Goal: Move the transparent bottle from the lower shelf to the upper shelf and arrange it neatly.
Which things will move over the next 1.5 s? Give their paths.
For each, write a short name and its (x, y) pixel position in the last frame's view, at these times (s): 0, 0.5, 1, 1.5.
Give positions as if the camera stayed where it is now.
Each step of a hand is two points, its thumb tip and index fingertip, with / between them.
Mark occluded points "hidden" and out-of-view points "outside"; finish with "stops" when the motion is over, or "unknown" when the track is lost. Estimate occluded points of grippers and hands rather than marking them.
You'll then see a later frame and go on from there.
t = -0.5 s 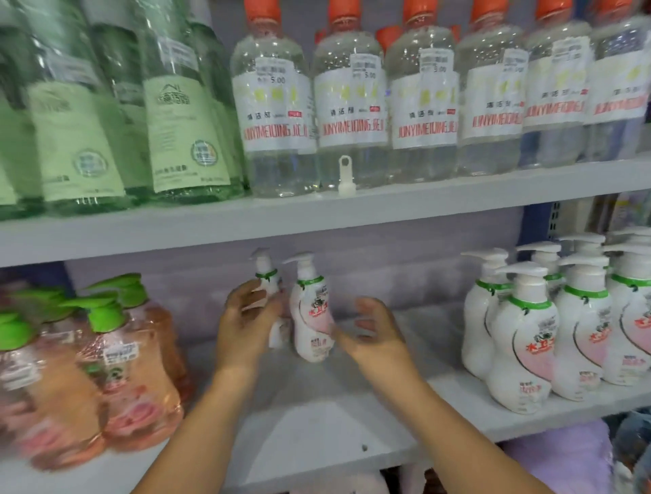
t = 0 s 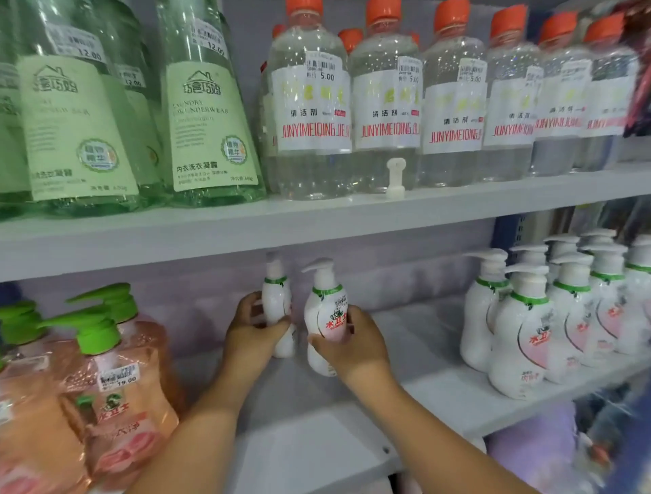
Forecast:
white pump bottle with green collar: (278, 312) (402, 344) (434, 336) (439, 326)
white pump bottle with green collar: (327, 323) (472, 359) (495, 354) (483, 348)
left hand: (290, 319)/(272, 295) (406, 357)/(395, 320) (443, 349)/(422, 318) (447, 339)/(436, 310)
right hand: (311, 338)/(329, 320) (442, 373)/(469, 336) (462, 381)/(516, 336) (456, 378)/(501, 333)

